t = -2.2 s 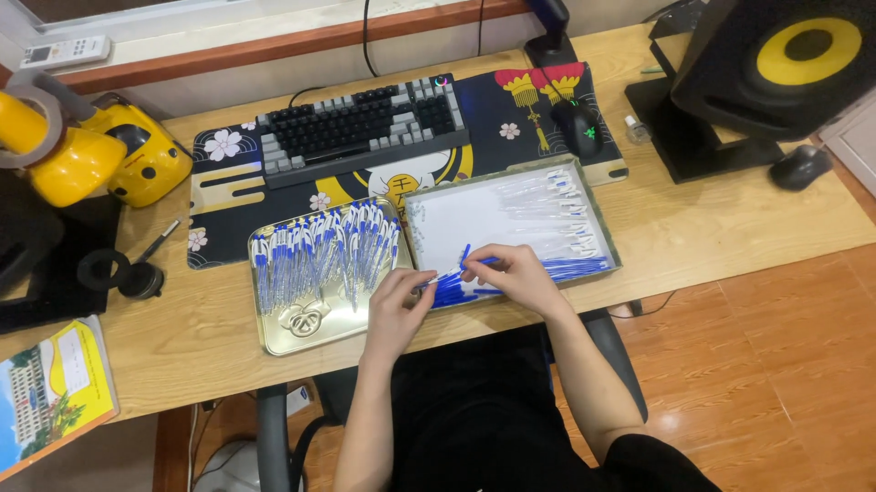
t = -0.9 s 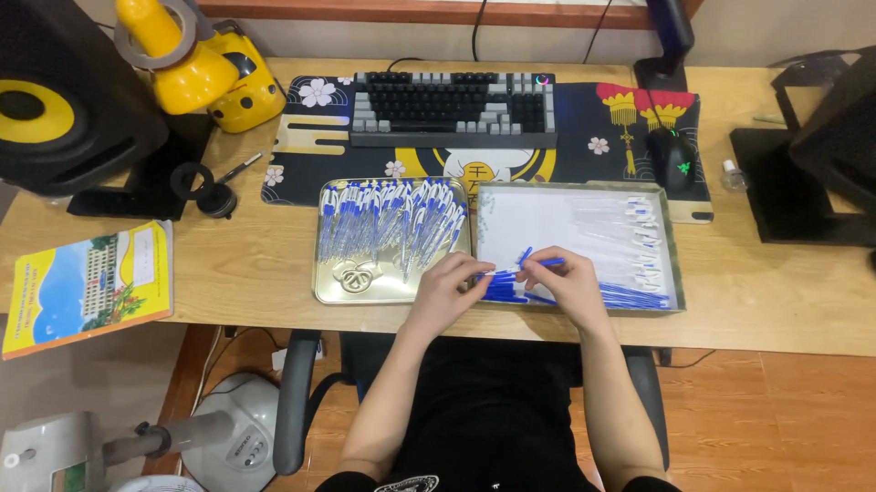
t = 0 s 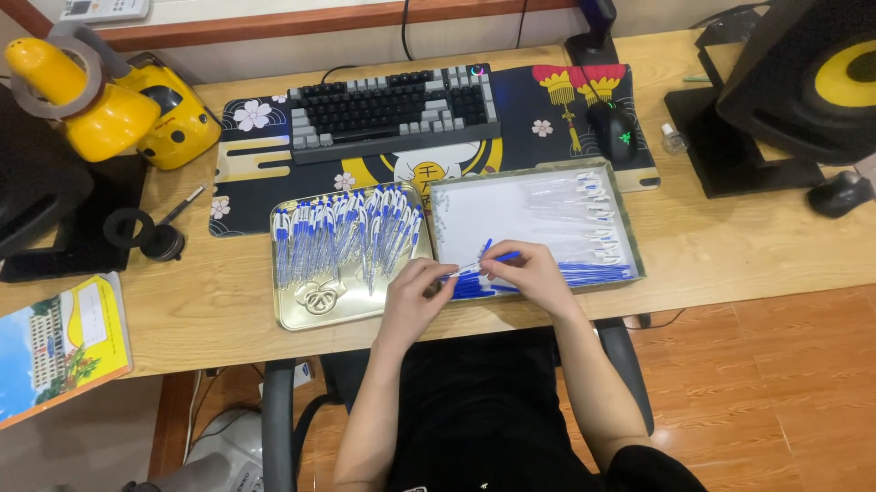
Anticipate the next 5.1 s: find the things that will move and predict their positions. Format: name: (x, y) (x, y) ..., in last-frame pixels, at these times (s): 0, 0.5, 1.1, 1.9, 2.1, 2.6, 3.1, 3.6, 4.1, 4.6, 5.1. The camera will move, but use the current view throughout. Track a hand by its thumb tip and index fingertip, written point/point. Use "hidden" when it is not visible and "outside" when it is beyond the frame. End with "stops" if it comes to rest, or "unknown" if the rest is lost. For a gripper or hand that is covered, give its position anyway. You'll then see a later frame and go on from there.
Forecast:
clear pen with white clip: (454, 271) (458, 272) (459, 257) (454, 260) (458, 261) (395, 252) hidden hidden hidden hidden hidden
clear pen barrel with white clip: hidden hidden hidden hidden hidden hidden hidden hidden (489, 222) (405, 248) (404, 246)
left hand: (455, 281)/(458, 269) (458, 281)/(461, 272) (452, 265)/(458, 255) (450, 266)/(450, 254) (453, 269)/(454, 257) (396, 242)/(390, 240) (390, 227)/(380, 210) (417, 231)/(415, 211) (433, 226)/(440, 216) (389, 209)/(368, 185) (392, 213)/(378, 188)
right hand: (481, 266)/(479, 260) (477, 267)/(472, 261) (479, 254)/(477, 218) (526, 231)/(518, 184) (521, 237)/(513, 187) (548, 225)/(542, 178) (544, 193)/(542, 183) (550, 205)/(542, 198) (497, 226)/(493, 217) (458, 216)/(438, 204) (454, 210)/(439, 203)

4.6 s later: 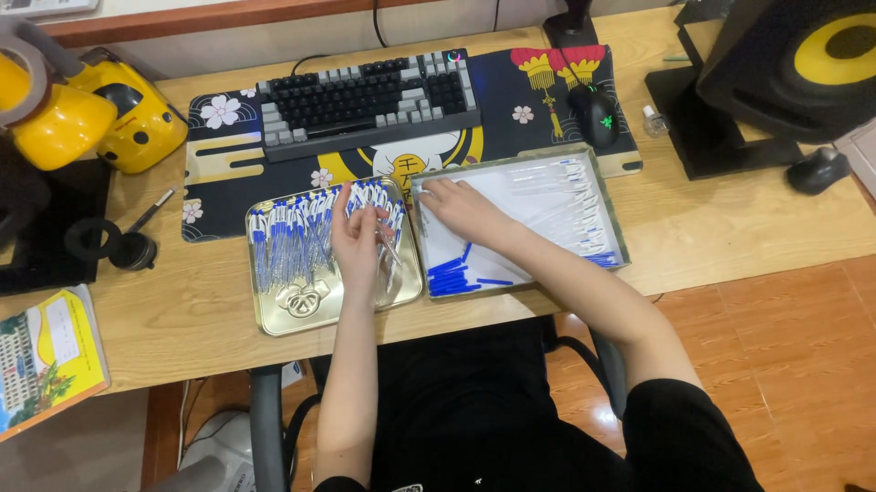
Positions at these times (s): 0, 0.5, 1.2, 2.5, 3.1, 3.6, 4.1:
clear pen barrel with white clip: (387, 247) (386, 246) (392, 223) (412, 227) (409, 226) (408, 227) (405, 237)
left hand: (369, 208)/(346, 183) (373, 212)/(356, 186) (400, 217)/(408, 211) (413, 235)/(414, 222) (411, 233)/(409, 222) (410, 235)/(409, 223) (414, 241)/(410, 228)
right hand: (441, 211)/(420, 200) (437, 205)/(422, 198) (441, 192)/(436, 184) (447, 227)/(445, 187) (566, 262)/(566, 259) (586, 267)/(582, 265) (528, 222)/(519, 212)

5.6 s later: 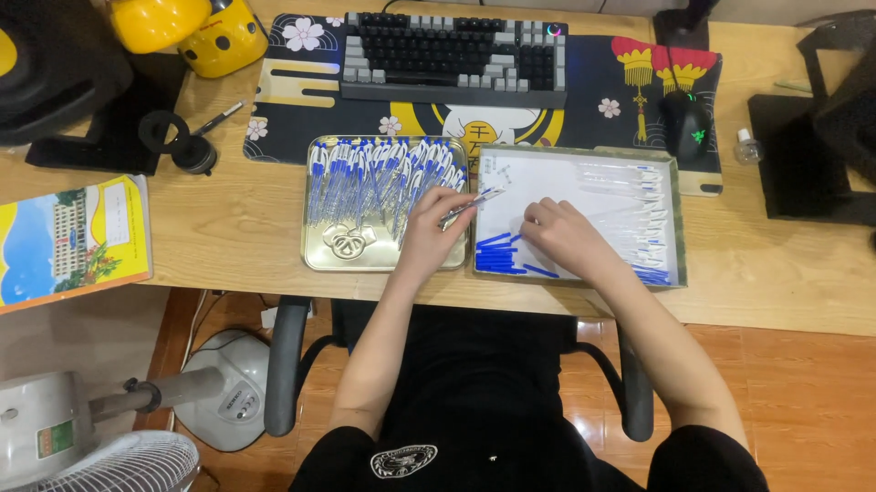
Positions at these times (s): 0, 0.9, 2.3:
right hand: (533, 236)/(526, 231) (538, 211)/(531, 203) (538, 218)/(555, 165)

